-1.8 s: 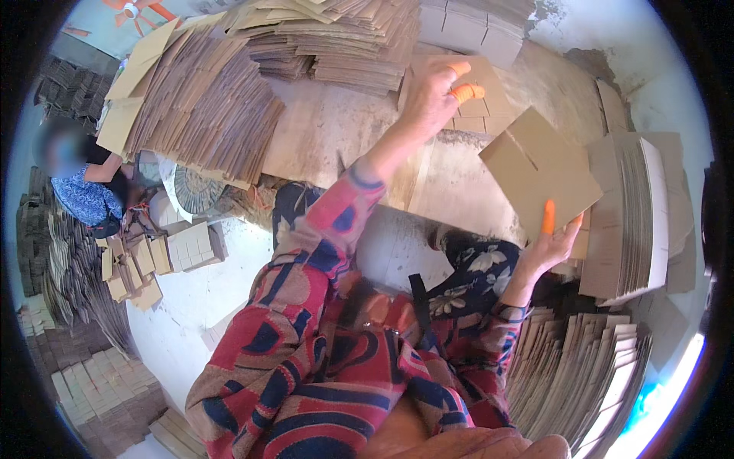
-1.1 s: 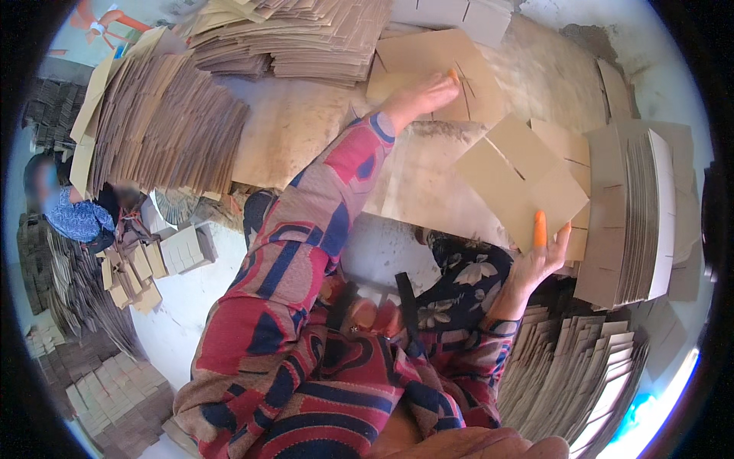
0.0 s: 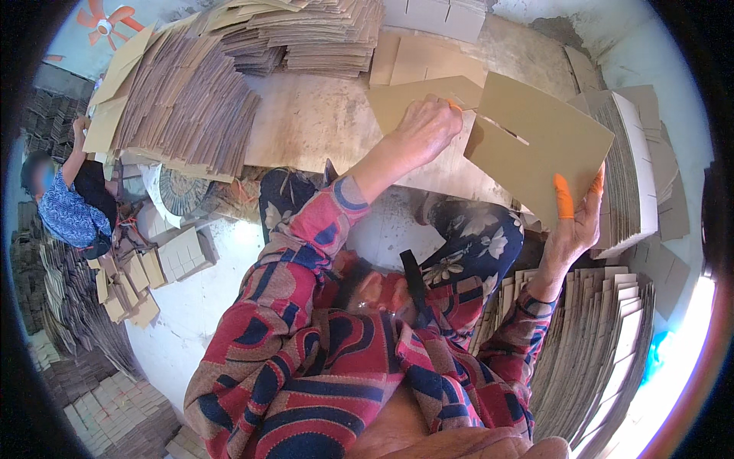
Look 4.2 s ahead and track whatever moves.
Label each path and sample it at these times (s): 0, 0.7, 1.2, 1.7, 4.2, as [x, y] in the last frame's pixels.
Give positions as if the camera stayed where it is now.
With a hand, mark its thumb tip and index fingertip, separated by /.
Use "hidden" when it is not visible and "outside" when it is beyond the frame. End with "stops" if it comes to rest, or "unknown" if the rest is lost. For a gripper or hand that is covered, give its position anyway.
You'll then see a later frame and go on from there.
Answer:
single-slot brown cardboard piece: [537, 147] [508, 135] [473, 113] [470, 109] [457, 173]
two-slot brown cardboard sheet: [422, 101] [415, 134] [440, 127] [443, 124] [420, 143]
left hand: [440, 124]/[443, 118] [439, 137]/[441, 132] [428, 132]/[431, 131] [432, 129]/[429, 123] [406, 134]/[404, 126]
right hand: [562, 181]/[595, 162] [537, 152]/[567, 116] [496, 114]/[503, 71] [505, 112]/[489, 69] [533, 102]/[559, 36]

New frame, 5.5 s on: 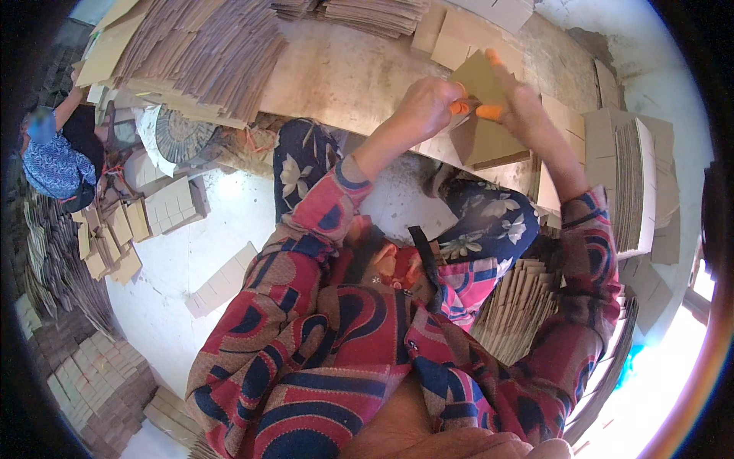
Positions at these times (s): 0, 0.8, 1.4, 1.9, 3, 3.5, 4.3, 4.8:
single-slot brown cardboard piece: [505, 155] [506, 107] [506, 135] [478, 152] outside hidden hidden hidden
two-slot brown cardboard sheet: [468, 109] [481, 110] [465, 129] [459, 149] outside hidden hidden hidden
single-slot brown cardboard piece: [479, 106] [472, 125] [486, 140] [468, 154] outside hidden hidden hidden
single-slot brown cardboard piece: hidden hidden hidden hidden [565, 179] [565, 179] [588, 169] [535, 134]
two-slot brown cardboard sheet: [470, 41] [470, 41] [470, 41] [470, 41] [470, 41] [470, 41] [470, 41] [479, 54]
left hand: [462, 108]/[463, 98] [467, 116]/[487, 81] [442, 118]/[452, 109] [440, 136]/[456, 126] outside outside [478, 64]/[484, 37] [469, 77]/[474, 70]
right hand: [485, 106]/[494, 49] [490, 128]/[526, 95] [499, 137]/[507, 115] [494, 152]/[493, 131] [529, 172]/[542, 156] [554, 187]/[570, 182] [580, 191]/[599, 178] [527, 184]/[553, 162]

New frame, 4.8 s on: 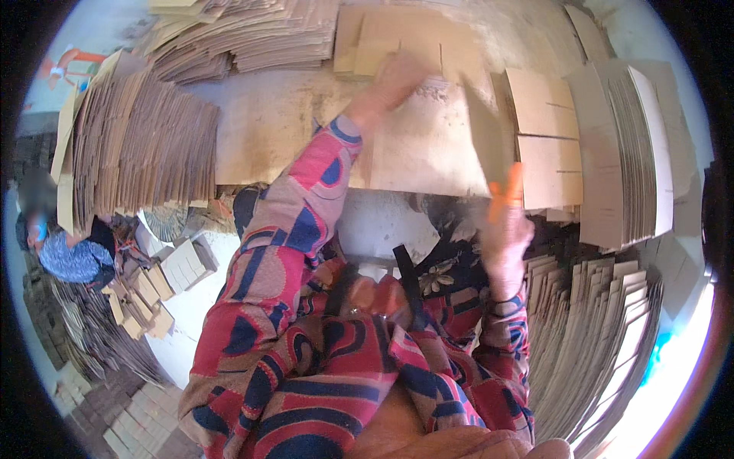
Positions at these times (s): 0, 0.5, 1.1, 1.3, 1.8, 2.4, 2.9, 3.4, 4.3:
single-slot brown cardboard piece: [491, 138] [594, 170] [534, 137] [522, 132] [467, 129] [440, 149] [442, 156] [439, 159] [441, 197]
two-slot brown cardboard sheet: [419, 48] [448, 112] [417, 136] [417, 135] [402, 138] [407, 157] [418, 158] [413, 161] [389, 155]
single-slot brown cardboard piece: hidden hidden hidden hidden hidden [531, 110] [539, 102] [573, 69] [437, 115]
left hand: [414, 79]/[419, 68] [417, 110]/[416, 103] [416, 126]/[412, 123] [415, 127]/[415, 125] [422, 131]/[424, 129] [426, 140]/[421, 135] [393, 168]/[379, 132] [380, 175]/[362, 128] [371, 146]/[371, 143]
right hand: [497, 199]/[521, 168] [602, 219]/[634, 210] [599, 172]/[624, 124] [597, 167]/[618, 111] [517, 140]/[527, 88] [450, 169]/[467, 118] [515, 119]/[545, 113] [575, 101]/[584, 79] [538, 127]/[539, 49]

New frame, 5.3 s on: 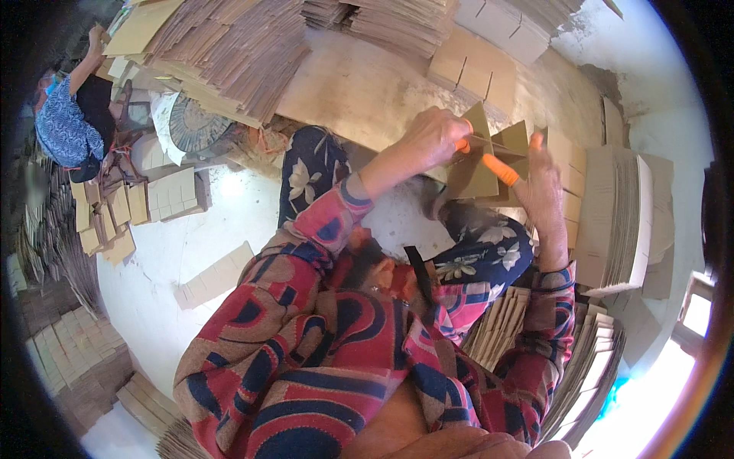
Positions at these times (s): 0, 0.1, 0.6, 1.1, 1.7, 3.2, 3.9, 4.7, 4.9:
single-slot brown cardboard piece: [512, 155] [502, 152] [477, 168] outside hidden hidden hidden hidden hidden
two-slot brown cardboard sheet: [482, 143] [475, 143] [459, 162] outside hidden hidden hidden hidden hidden
single-slot brown cardboard piece: [476, 155] [470, 155] [465, 167] outside hidden hidden hidden hidden hidden
single-slot brown cardboard piece: hidden hidden hidden hidden hidden [581, 211] [587, 192] [563, 172] [532, 161]
two-slot brown cardboard sheet: [475, 67] [475, 67] [475, 67] [475, 67] [475, 67] [478, 77] [508, 78] [488, 138] [493, 152]
left hand: [462, 144]/[463, 137] [461, 145]/[462, 138] [463, 145]/[474, 134] [380, 61]/[403, 20] outside [453, 98]/[464, 83] [498, 87]/[496, 84] [501, 148]/[504, 146] [496, 153]/[496, 153]
right hand: [495, 164]/[528, 139] [496, 169]/[518, 145] [502, 163]/[495, 149] [576, 184]/[612, 191] [566, 188]/[578, 173] [570, 224]/[584, 217] [610, 219]/[624, 216] [591, 188]/[613, 165] [553, 179]/[580, 141]

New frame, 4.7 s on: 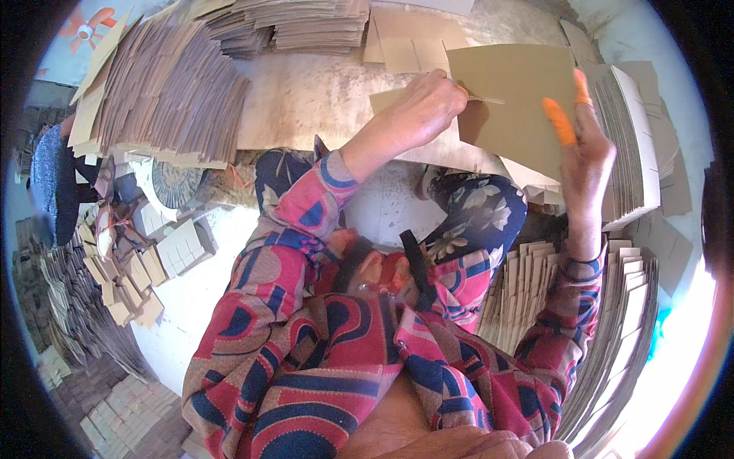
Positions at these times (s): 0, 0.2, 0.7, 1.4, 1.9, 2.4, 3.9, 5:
single-slot brown cardboard piece: [516, 106] [481, 106] [451, 97] [444, 97] [448, 156] [456, 159] [438, 134] outside
two-slot brown cardboard sheet: [419, 101] [432, 113] [440, 98] [416, 106] [397, 123] [396, 125] [409, 135] outside
single-slot brown cardboard piece: hidden hidden hidden [566, 111] [474, 84] [464, 82] [427, 138] outside
left hand: [445, 106]/[449, 103] [444, 113]/[444, 112] [431, 110]/[424, 92] [394, 122]/[386, 95] [383, 121]/[385, 118] [392, 119]/[392, 117] [402, 113]/[419, 85] outside
right hand: [555, 111]/[569, 76] [513, 118]/[525, 65] [496, 112]/[520, 68] [576, 139]/[593, 112] [537, 88]/[540, 26] [515, 76]/[512, 22] [461, 132]/[450, 105] [490, 63]/[477, 34]

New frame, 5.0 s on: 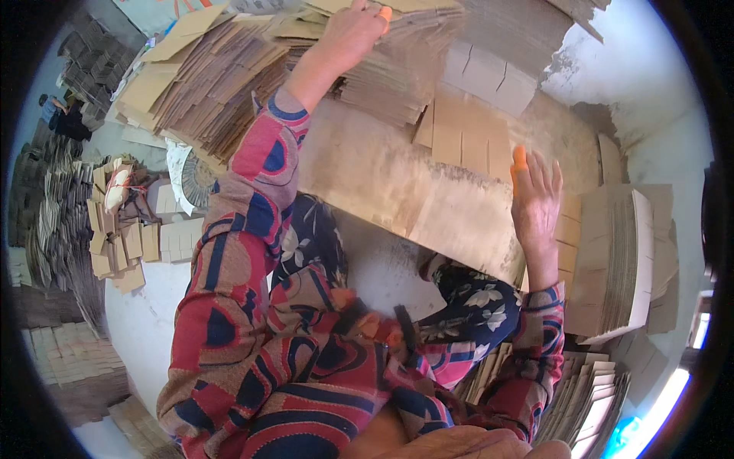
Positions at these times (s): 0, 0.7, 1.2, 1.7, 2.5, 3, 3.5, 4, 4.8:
single-slot brown cardboard piece: hidden [549, 263] [538, 260] [569, 261] [592, 231] [587, 238] [550, 236] [522, 225] [508, 245]
two-slot brown cardboard sheet: [470, 135] [470, 135] [470, 135] [470, 141] [484, 131] [493, 170] [469, 207] [478, 213] [469, 257]
two-slot brown cardboard sheet: hidden hidden hidden hidden [483, 159] [451, 185] stops
left hand: [375, 28]/[390, 15] [388, 40]/[375, 33] [433, 133]/[431, 117] [473, 176]/[470, 147] [484, 144]/[485, 143] [472, 167]/[480, 170] [460, 208]/[461, 210] [468, 215]/[471, 217] [429, 210]/[436, 181]
right hand: [524, 180]/[521, 151] [517, 273]/[551, 278] [543, 277]/[546, 282] [557, 281]/[572, 271] [593, 271]/[625, 270] [601, 279]/[638, 266] [570, 271]/[609, 244] [535, 247]/[570, 211] [519, 272]/[533, 260]

